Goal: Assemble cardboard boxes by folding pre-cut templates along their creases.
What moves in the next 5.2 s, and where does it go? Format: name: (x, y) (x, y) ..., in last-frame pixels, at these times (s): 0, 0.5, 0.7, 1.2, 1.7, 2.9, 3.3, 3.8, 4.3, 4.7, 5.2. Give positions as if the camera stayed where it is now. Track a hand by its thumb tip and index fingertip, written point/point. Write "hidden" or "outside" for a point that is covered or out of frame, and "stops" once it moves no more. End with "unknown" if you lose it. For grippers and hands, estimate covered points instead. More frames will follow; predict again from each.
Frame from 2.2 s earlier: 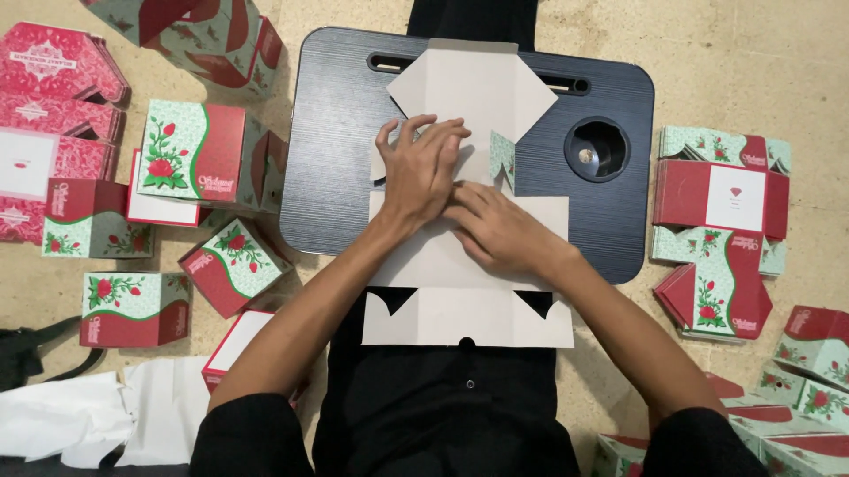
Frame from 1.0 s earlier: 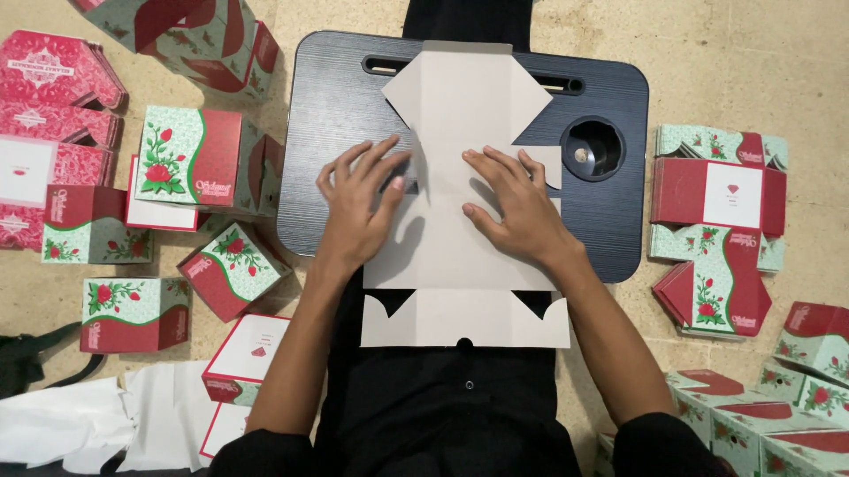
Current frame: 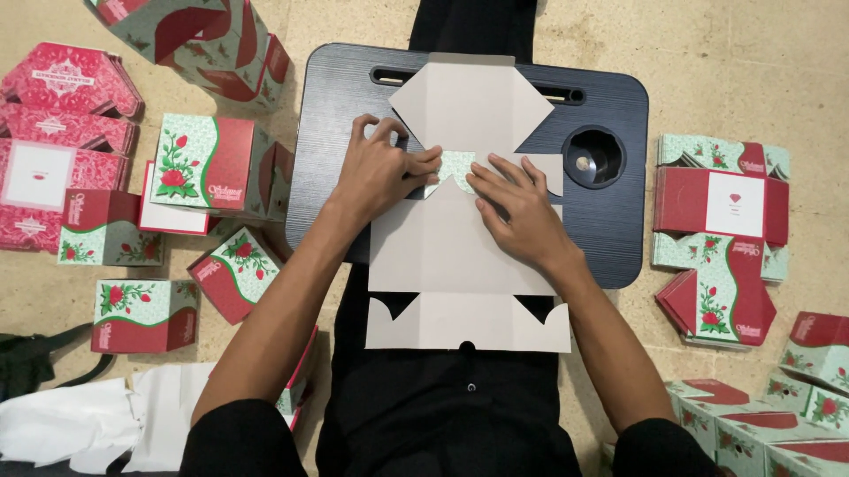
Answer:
red and green floral box template with white inside: (468, 203) (470, 202) (471, 202) (473, 196) (474, 195) (471, 190) (475, 183) (475, 180) (470, 178) stops
left hand: (433, 179)/(433, 166) (439, 193)/(436, 166) (442, 192)/(438, 166) (447, 187)/(441, 161) (445, 193)/(443, 160) (436, 188)/(463, 100) (456, 178)/(463, 156) (416, 167)/(405, 152) (496, 282)/(501, 248) (507, 272)/(506, 229) (509, 268)/(511, 232)
right hand: (477, 200)/(464, 177) (472, 204)/(465, 175) (466, 208)/(462, 169) (469, 202)/(464, 161) (470, 201)/(465, 161) (490, 187)/(488, 159) (483, 172)/(483, 144) (482, 173)/(473, 139) (562, 181)/(548, 164) (578, 233)/(600, 199) (578, 234)/(598, 199)

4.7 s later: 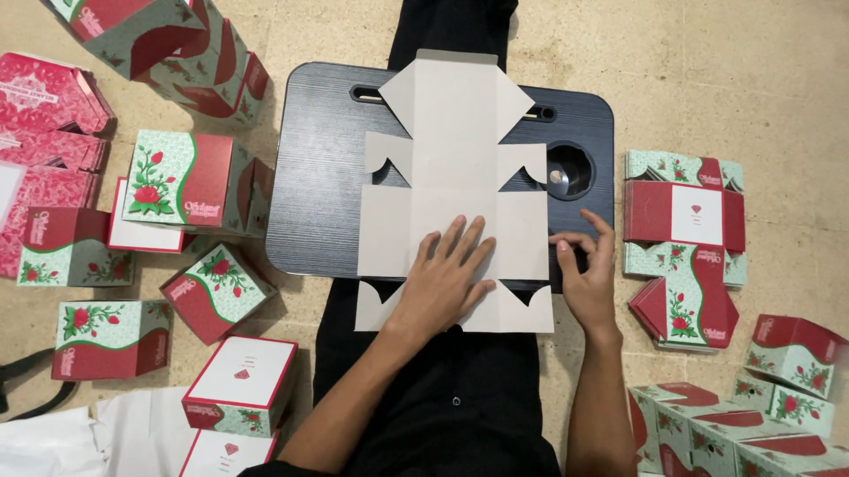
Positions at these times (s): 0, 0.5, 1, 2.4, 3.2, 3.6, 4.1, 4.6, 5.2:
left hand: (496, 284)/(493, 241) (498, 280)/(498, 245) (481, 250)/(474, 209) (488, 261)/(490, 218) (489, 254)/(489, 211) (492, 258)/(490, 212) (481, 256)/(489, 211) stops
right hand: (562, 244)/(581, 211) (562, 245)/(580, 211) (495, 277)/(492, 242) (496, 184)/(530, 129) (488, 275)/(513, 193) (493, 226)/(528, 158) (497, 202)/(529, 136) (491, 274)/(514, 193) (496, 193)/(531, 130)

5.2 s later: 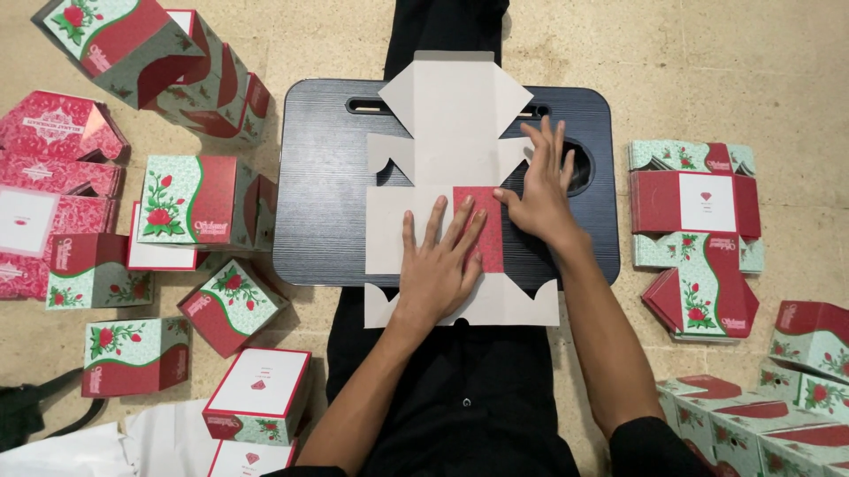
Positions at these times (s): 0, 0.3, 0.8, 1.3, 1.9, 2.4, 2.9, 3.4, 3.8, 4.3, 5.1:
left hand: (478, 256)/(486, 211) (477, 256)/(484, 210) (479, 255)/(485, 211) (480, 255)/(485, 211) (479, 255)/(484, 211) (484, 255)/(485, 213) (404, 261)/(366, 211) (389, 251)/(366, 226) (440, 254)/(448, 215) (453, 257)/(454, 223) (433, 231)/(436, 211)
right hand: (492, 193)/(522, 128) (493, 197)/(521, 134) (490, 272)/(508, 194) (494, 202)/(518, 138) (495, 257)/(510, 180) (483, 286)/(482, 238) (430, 299)/(419, 267) (480, 274)/(484, 224) (478, 255)/(483, 212) (461, 246)/(461, 200) (463, 242)/(467, 204)

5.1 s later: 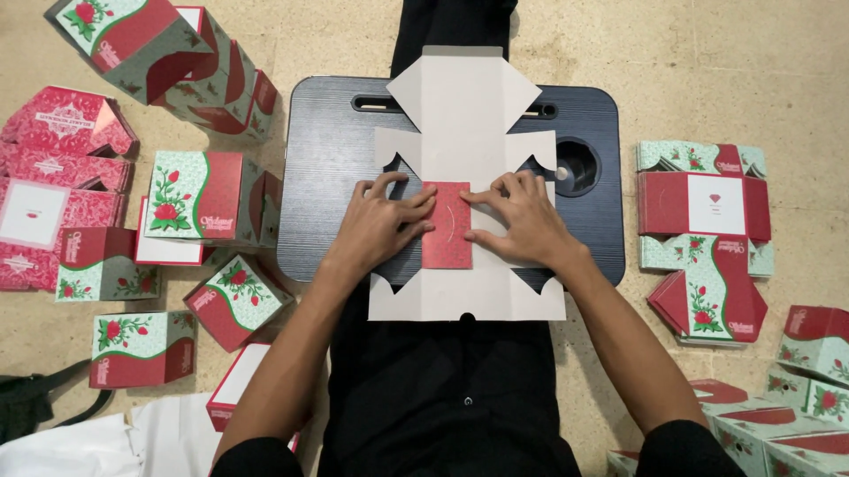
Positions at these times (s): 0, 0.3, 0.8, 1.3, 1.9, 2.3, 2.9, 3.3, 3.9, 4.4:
left hand: (432, 226)/(435, 206) (436, 258)/(433, 207) (435, 265)/(434, 210) (436, 230)/(437, 189) (440, 277)/(436, 191) (468, 269)/(467, 192) (441, 318)/(432, 256) (427, 284)/(425, 258) (437, 247)/(436, 211) (430, 251)/(434, 235)
right hand: (462, 237)/(467, 199) (465, 226)/(466, 198) (465, 221)/(468, 201) (466, 216)/(466, 199) (469, 212)/(468, 201) (474, 213)/(470, 177) (489, 195)/(483, 187) (522, 172)/(510, 165) (593, 163)/(561, 156) (492, 260)/(498, 192)

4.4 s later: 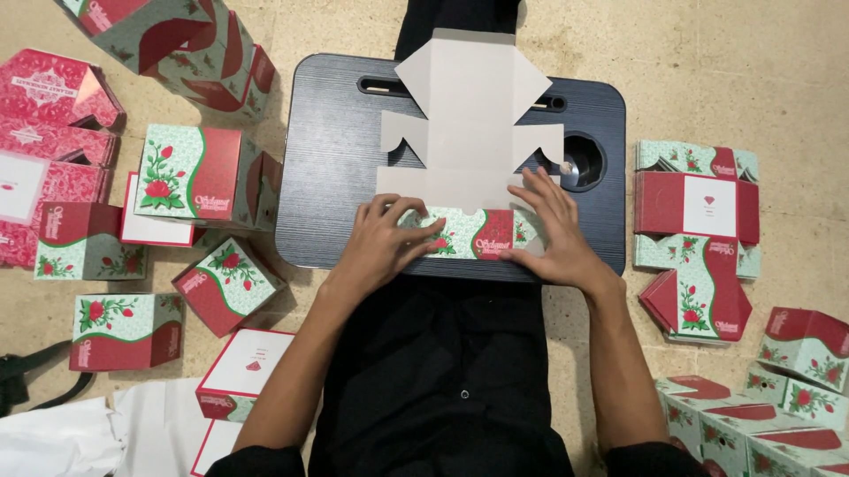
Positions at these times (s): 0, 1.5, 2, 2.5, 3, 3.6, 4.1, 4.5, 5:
red and green floral box template with white inside: (471, 164) (470, 171) (470, 170) (468, 169) (480, 170) (525, 211) (496, 196) (489, 194) (488, 192)
left hand: (435, 248)/(439, 231) (428, 251)/(438, 236) (427, 250)/(441, 233) (437, 258)/(438, 231) (435, 255)/(444, 202) (381, 180)/(407, 162) (357, 244)/(382, 219) (369, 254)/(375, 226) (377, 217)/(366, 190)
right hand: (498, 259)/(508, 191) (426, 262)/(441, 182) (480, 265)/(497, 184) (500, 263)/(519, 193) (528, 253)/(535, 227) (461, 276)/(461, 221) (424, 241)/(423, 190) stops

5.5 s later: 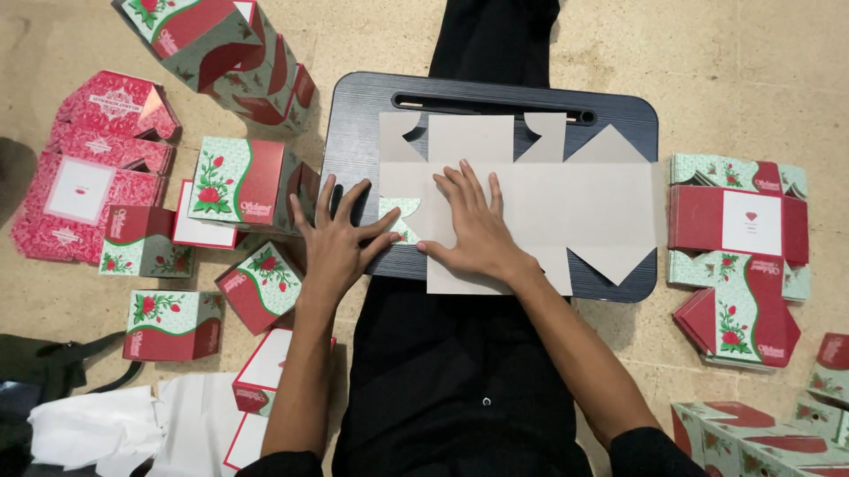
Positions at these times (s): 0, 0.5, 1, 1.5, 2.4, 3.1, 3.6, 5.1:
left hand: (398, 235)/(399, 216) (395, 236)/(403, 212) (390, 235)/(401, 210) (396, 237)/(395, 216) (398, 235)/(399, 216) (425, 231)/(401, 204) (410, 239)/(400, 181) (423, 126)/(420, 93)
right hand: (411, 247)/(434, 179) (395, 240)/(405, 162) (401, 241)/(402, 168) (459, 229)/(447, 196) (457, 227)/(450, 194) (458, 226)/(449, 194) (442, 241)/(454, 189) (463, 222)/(468, 178)

